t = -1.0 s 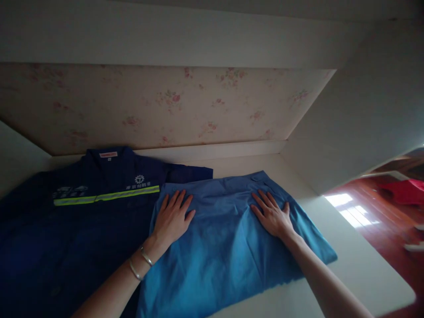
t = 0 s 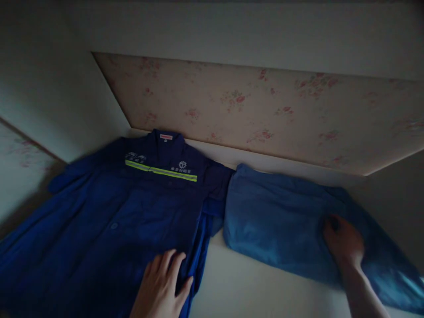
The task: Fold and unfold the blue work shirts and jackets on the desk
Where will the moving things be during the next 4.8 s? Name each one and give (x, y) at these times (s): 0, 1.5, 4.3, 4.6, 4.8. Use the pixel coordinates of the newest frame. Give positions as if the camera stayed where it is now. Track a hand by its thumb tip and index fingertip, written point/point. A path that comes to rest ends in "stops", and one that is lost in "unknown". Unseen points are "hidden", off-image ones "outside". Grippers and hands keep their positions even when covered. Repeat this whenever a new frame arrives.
light blue work shirt: (298, 228) (346, 253) stops
navy work shirt with thin reflective stripe: (119, 230) (195, 291) hidden outside (210, 264)
left hand: (191, 275)/(189, 259) (188, 281)/(196, 270) unknown
right hand: (320, 219)/(322, 214) (300, 222)/(293, 216) unknown

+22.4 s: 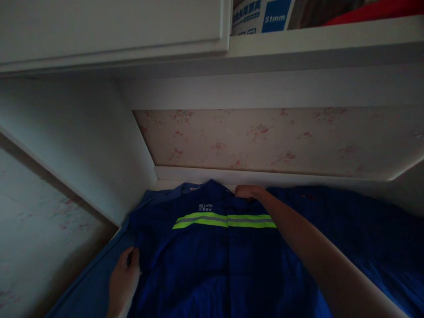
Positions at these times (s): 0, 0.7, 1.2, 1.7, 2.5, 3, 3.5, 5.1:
royal blue work shirt with wide reflective stripe: (225, 269) (227, 275) (233, 295) (235, 295) (232, 300) (230, 300) (228, 286) hidden
left hand: (137, 248)/(135, 248) (142, 245)/(137, 248) (134, 209)/(130, 211) (214, 247)/(211, 232) (178, 212)/(176, 208) (181, 208)/(173, 196) unknown
right hand: (233, 196)/(236, 196) (244, 199)/(244, 190) (282, 317)/(269, 296) (360, 234)/(357, 236) (321, 199)/(316, 194) (276, 250)/(266, 234) (292, 202)/(290, 200) unknown

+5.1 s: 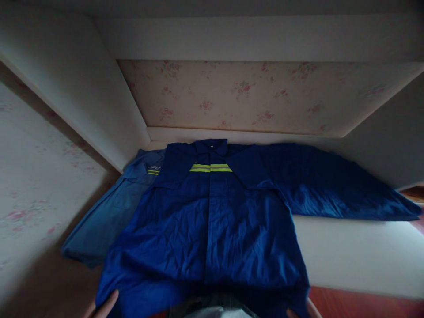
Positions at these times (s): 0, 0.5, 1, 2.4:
royal blue work shirt with wide reflective stripe: hidden hidden (220, 232) (226, 197)

